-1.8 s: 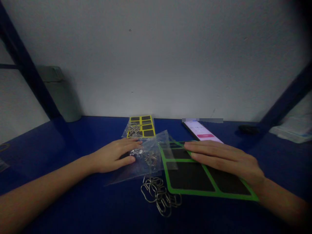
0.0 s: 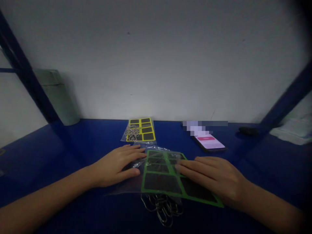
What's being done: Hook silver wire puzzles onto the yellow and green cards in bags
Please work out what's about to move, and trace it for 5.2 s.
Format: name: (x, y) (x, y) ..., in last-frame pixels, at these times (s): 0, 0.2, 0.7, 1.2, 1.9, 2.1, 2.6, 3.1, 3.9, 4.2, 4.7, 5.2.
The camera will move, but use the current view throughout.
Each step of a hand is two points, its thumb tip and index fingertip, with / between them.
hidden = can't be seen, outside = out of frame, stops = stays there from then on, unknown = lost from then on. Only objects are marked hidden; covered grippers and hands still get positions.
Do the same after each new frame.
green card with black labels: (175, 177) (171, 174) (156, 179) (151, 178) (141, 162) (142, 163) (141, 165) (141, 166) (145, 179) (144, 180) (141, 170) (140, 168)
clear plastic bag: (147, 172) (147, 171) (150, 178) (151, 177) (144, 160) (145, 162) (143, 163) (143, 165) (147, 177) (146, 178) (143, 168) (143, 166)
bunch of silver wire hooks: (162, 206) (162, 206) (162, 206) (162, 206) (162, 206) (166, 196) (178, 178) (193, 160) (163, 163) (160, 169) (150, 157) (148, 155)
left hand: (140, 174)/(148, 157) (139, 172)/(148, 156) (142, 177)/(149, 157) (146, 176)/(152, 155) (134, 156)/(140, 147) (135, 157)/(141, 148) (135, 159)/(140, 149) (134, 159)/(140, 150) (139, 168)/(148, 158) (139, 169)/(149, 159) (134, 160)/(142, 153) (133, 159)/(140, 152)
right hand: (198, 177)/(179, 170) (198, 172)/(180, 166) (193, 183)/(175, 177) (186, 184)/(169, 179) outside/(175, 218) (190, 196)/(177, 194) (193, 166)/(187, 155) (196, 155)/(190, 151) (184, 177)/(170, 172) (185, 188)/(164, 168) (190, 180)/(174, 172) (190, 172)/(179, 161)

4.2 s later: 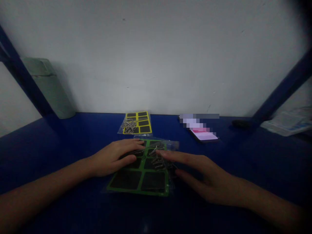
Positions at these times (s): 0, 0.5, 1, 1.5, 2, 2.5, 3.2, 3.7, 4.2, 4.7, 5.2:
green card with black labels: (142, 168) (139, 159) (139, 158) (139, 157) (144, 171) (140, 165) (140, 166) (141, 166) (141, 172) (139, 165) (139, 163)
clear plastic bag: (144, 166) (141, 158) (141, 156) (141, 155) (146, 168) (142, 163) (142, 164) (143, 163) (143, 170) (141, 163) (142, 161)
bunch of silver wire hooks: (157, 157) (147, 148) (145, 146) (145, 145) (156, 158) (148, 153) (148, 152) (149, 152) (151, 160) (148, 152) (148, 151)
left hand: (137, 158)/(146, 149) (133, 151)/(140, 144) (132, 149)/(139, 143) (131, 148)/(139, 144) (137, 156)/(148, 150) (134, 152)/(142, 148) (134, 154)/(143, 147) (135, 152)/(144, 150) (136, 156)/(146, 150) (132, 154)/(142, 149) (133, 152)/(141, 148)
right hand: (180, 173)/(161, 156) (185, 167)/(170, 160) (186, 160)/(176, 150) (188, 153)/(185, 147) (180, 171)/(168, 171) (189, 160)/(182, 155) (187, 173)/(177, 162) (187, 157)/(184, 157) (180, 177)/(166, 177) (184, 172)/(175, 168) (184, 160)/(177, 160)

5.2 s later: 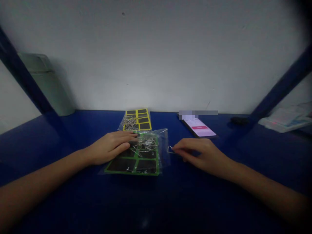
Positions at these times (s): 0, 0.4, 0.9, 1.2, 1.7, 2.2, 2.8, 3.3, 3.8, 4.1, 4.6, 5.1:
green card with black labels: (136, 155) (139, 161) (133, 152) (132, 149) (127, 148) (125, 144) (126, 147) (131, 155) (131, 153) (134, 160) (136, 160) (135, 163)
clear plastic bag: (139, 153) (140, 159) (136, 148) (134, 146) (129, 145) (127, 142) (129, 144) (133, 152) (134, 150) (137, 157) (138, 157) (138, 160)
bunch of silver wire hooks: (145, 144) (148, 149) (146, 145) (144, 143) (138, 140) (134, 137) (135, 138) (140, 146) (143, 145) (148, 151) stops
left hand: (130, 145)/(138, 142) (132, 146)/(142, 145) (126, 139)/(136, 142) (124, 138)/(134, 140) (122, 137)/(130, 138) (119, 135)/(128, 135) (122, 138)/(130, 138) (124, 143)/(134, 142) (124, 141)/(134, 143) (128, 143)/(139, 146) (129, 146)/(142, 147) (129, 147)/(141, 146)
right hand: (179, 152)/(173, 152) (175, 161)/(164, 164) (181, 160)/(171, 156) (176, 184)/(159, 167) (181, 186)/(163, 168) (171, 192)/(151, 172) (182, 159)/(176, 160) (180, 148)/(175, 144) (183, 147)/(180, 147) (177, 156)/(169, 155) (169, 166)/(154, 163) (174, 162)/(155, 156)

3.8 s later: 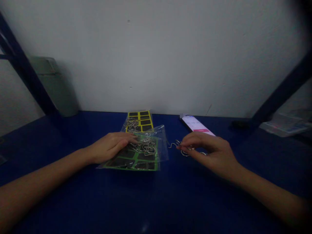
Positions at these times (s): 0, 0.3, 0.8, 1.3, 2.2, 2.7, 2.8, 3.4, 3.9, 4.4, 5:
green card with black labels: (135, 155) (138, 162) (140, 161) (138, 165) stops
clear plastic bag: (137, 151) (141, 158) (142, 159) (141, 161) stops
bunch of silver wire hooks: (146, 147) (151, 153) (151, 153) (151, 154) (153, 152) stops
left hand: (128, 142)/(137, 144) (132, 145)/(142, 148) (134, 147)/(145, 149) (132, 148)/(144, 147) (133, 148)/(142, 148) stops
right hand: (186, 149)/(183, 149) (180, 158)/(173, 157) (173, 167)/(158, 164) (177, 164)/(158, 158) (179, 154)/(172, 150) (181, 161)/(176, 151) (185, 174)/(178, 152) (184, 177)/(177, 160) (183, 165)/(176, 165) (187, 175)/(173, 150) (186, 169)/(175, 154)

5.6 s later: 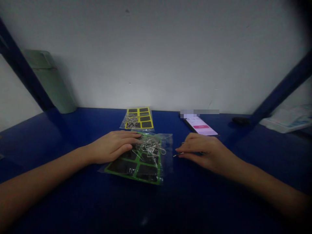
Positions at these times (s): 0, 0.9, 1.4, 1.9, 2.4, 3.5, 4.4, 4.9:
green card with black labels: (137, 161) (139, 163) (140, 162) (141, 160) (143, 156) (143, 162) (142, 161) (145, 166)
clear plastic bag: (140, 159) (143, 160) (143, 160) (145, 158) (146, 154) (146, 160) (145, 159) (147, 163)
left hand: (132, 148)/(141, 144) (135, 147)/(145, 146) (136, 147)/(146, 145) (134, 147)/(144, 145) (134, 146)/(142, 143) (136, 148)/(145, 144) (135, 148)/(145, 146) (136, 149)/(146, 148)
right hand: (182, 157)/(174, 154) (168, 155)/(161, 151) (166, 159)/(154, 154) (191, 145)/(183, 130) (185, 148)/(178, 144) (195, 144)/(187, 138) (184, 158)/(179, 163) (176, 167)/(160, 166)

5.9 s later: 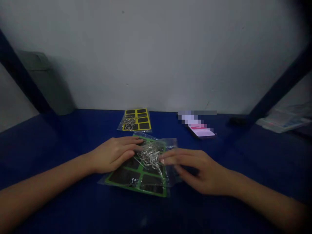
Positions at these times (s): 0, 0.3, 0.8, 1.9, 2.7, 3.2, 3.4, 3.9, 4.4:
green card with black labels: (140, 170) (140, 161) (140, 153) (152, 167) (152, 170) (152, 168) (152, 168) (155, 167) (152, 167)
clear plastic bag: (143, 167) (144, 157) (144, 147) (159, 172) (156, 173) (155, 171) (155, 171) (158, 170) (154, 169)
bunch of silver wire hooks: (151, 157) (151, 155) (152, 151) (151, 141) (146, 143) (145, 143) (145, 143) (141, 153) (139, 152)
left hand: (133, 154)/(143, 151) (132, 146)/(142, 150) (132, 137)/(143, 142) (145, 188)/(160, 151) unknown
right hand: (181, 168)/(163, 166) (180, 153)/(176, 147) (174, 166)/(174, 146) (176, 152)/(178, 153) (176, 153)/(181, 154) (174, 163)/(166, 159) (176, 159)/(171, 157) (174, 154)/(162, 141) (167, 168)/(146, 164)

